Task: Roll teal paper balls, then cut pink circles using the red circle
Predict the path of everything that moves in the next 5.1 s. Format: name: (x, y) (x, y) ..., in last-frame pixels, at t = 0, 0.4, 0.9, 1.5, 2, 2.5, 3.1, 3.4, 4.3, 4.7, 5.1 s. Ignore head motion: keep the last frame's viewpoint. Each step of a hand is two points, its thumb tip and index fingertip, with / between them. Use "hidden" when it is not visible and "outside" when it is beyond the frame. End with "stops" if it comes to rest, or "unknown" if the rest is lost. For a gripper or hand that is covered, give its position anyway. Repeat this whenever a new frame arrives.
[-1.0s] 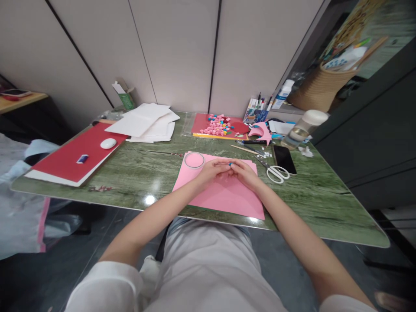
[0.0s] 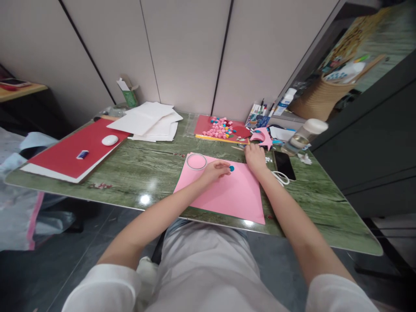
thin wooden stick: (243, 150) (255, 161) (254, 166) (249, 176) (249, 179) (248, 179) (243, 179) stops
right hand: (247, 150)/(246, 150) (250, 165)/(252, 160) (245, 169)/(244, 166) (238, 176)/(236, 173) (237, 173)/(242, 180) (235, 176)/(242, 180) (235, 176)/(231, 173) (233, 177)/(234, 175) (234, 176)/(231, 173) (232, 176)/(234, 176) (235, 175)/(242, 182)

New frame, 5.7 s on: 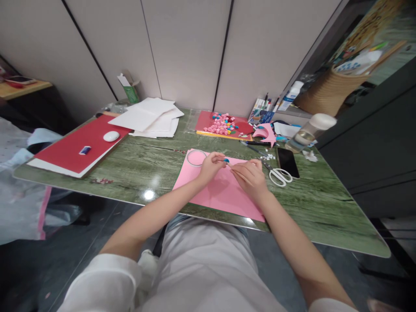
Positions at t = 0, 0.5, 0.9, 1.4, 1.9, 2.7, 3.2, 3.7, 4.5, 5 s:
teal paper ball: (227, 161) (226, 162) (228, 165) (229, 164) (233, 164) stops
thin wooden stick: (240, 176) (239, 177) (241, 179) (265, 181) (247, 166) stops
left hand: (226, 164)/(225, 157) (226, 163)/(223, 158) (228, 166)/(225, 160) (230, 166)/(226, 160) (233, 168)/(230, 161) (234, 170)/(231, 161) (234, 168)/(231, 163) (234, 169)/(232, 165) (230, 167)/(231, 162) (231, 167)/(234, 163)
right hand: (234, 173)/(231, 169) (233, 173)/(229, 171) (233, 173)/(239, 177) (255, 168)/(249, 165) (234, 167)/(240, 165) (235, 168)/(242, 165) (237, 166)/(239, 163) (235, 168)/(239, 165) (236, 168)/(242, 165) (233, 169)/(238, 164)

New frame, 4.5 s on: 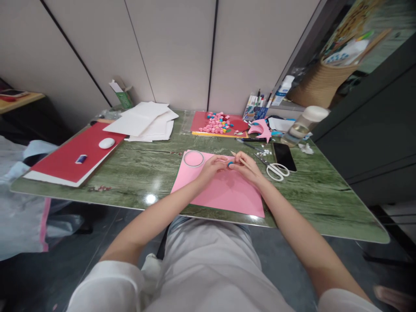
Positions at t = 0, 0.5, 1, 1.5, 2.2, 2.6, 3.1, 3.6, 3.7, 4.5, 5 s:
right hand: (231, 166)/(238, 162) (229, 167)/(233, 162) (229, 165)/(225, 160) (228, 165)/(223, 162) (231, 163)/(227, 159) (231, 165)/(227, 159) (230, 168)/(226, 164) (233, 165)/(228, 161) (235, 161)/(229, 159) (236, 157)/(231, 158) (236, 158)/(231, 159)

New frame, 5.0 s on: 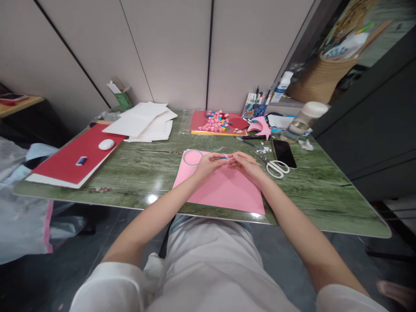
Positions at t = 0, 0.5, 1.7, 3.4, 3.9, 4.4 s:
thin wooden stick: (244, 160) (244, 161) (245, 156) (242, 157) (241, 158) (238, 137)
white tape ring: (192, 157) (192, 157) (192, 157) (193, 111) (188, 116) (188, 116)
left hand: (226, 160)/(225, 157) (226, 162)/(224, 156) (208, 113)/(209, 114) (196, 115)/(197, 114) unknown
right hand: (235, 156)/(230, 157) (235, 157)/(230, 157) (235, 152)/(231, 153) (232, 155)/(229, 158) (243, 154)/(237, 152) (249, 155)/(246, 151)

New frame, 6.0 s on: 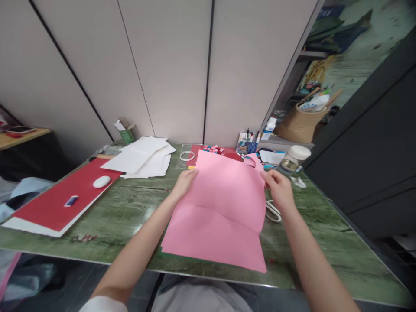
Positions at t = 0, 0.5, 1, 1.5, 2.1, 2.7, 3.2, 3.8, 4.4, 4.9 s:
pink paper sheet: (228, 189) (236, 176) (238, 167) (265, 150) (264, 149) (228, 172) (227, 180) stops
left hand: (200, 171)/(201, 178) (231, 174)/(232, 169) (221, 162)/(222, 154) (224, 175)/(221, 165) (220, 171)/(215, 164) (219, 162)/(218, 153) (218, 162)/(221, 163) (220, 164)/(223, 169) (218, 162)/(222, 171) (214, 160)/(219, 167)
right hand: (262, 173)/(265, 183) (241, 158)/(238, 157) (249, 156)/(254, 145) (279, 146)/(288, 139) (279, 146)/(289, 138) (238, 162)/(243, 153) (250, 156)/(249, 151) (260, 155)/(261, 153) stops

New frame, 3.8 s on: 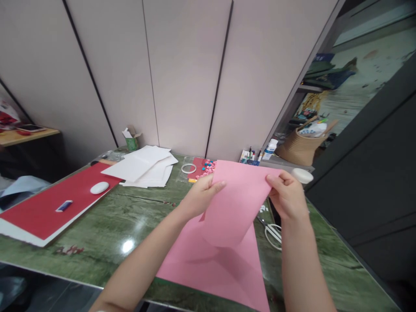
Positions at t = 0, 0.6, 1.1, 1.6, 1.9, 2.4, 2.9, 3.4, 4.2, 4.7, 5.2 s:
pink paper sheet: (235, 201) (236, 202) (233, 200) (233, 201) (232, 202) (232, 202) (231, 201) (230, 203) (228, 199) (229, 200) (228, 197)
left hand: (228, 183)/(230, 188) (226, 180)/(229, 189) (222, 178)/(225, 184) (223, 179)/(225, 184) (222, 178)/(225, 182) (223, 178)/(225, 182) (223, 179)/(224, 184) (222, 178)/(225, 184) (219, 176)/(222, 180) (218, 174)/(224, 173) (215, 172)/(221, 168)
right hand: (267, 177)/(267, 175) (270, 178)/(271, 177) (268, 178)/(268, 175) (268, 178)/(270, 176) (271, 177)/(273, 175) (271, 177)/(274, 174) (273, 175)/(273, 173) (273, 173)/(271, 173) (262, 178)/(260, 180) (262, 179)/(263, 181) (256, 180)/(256, 180)

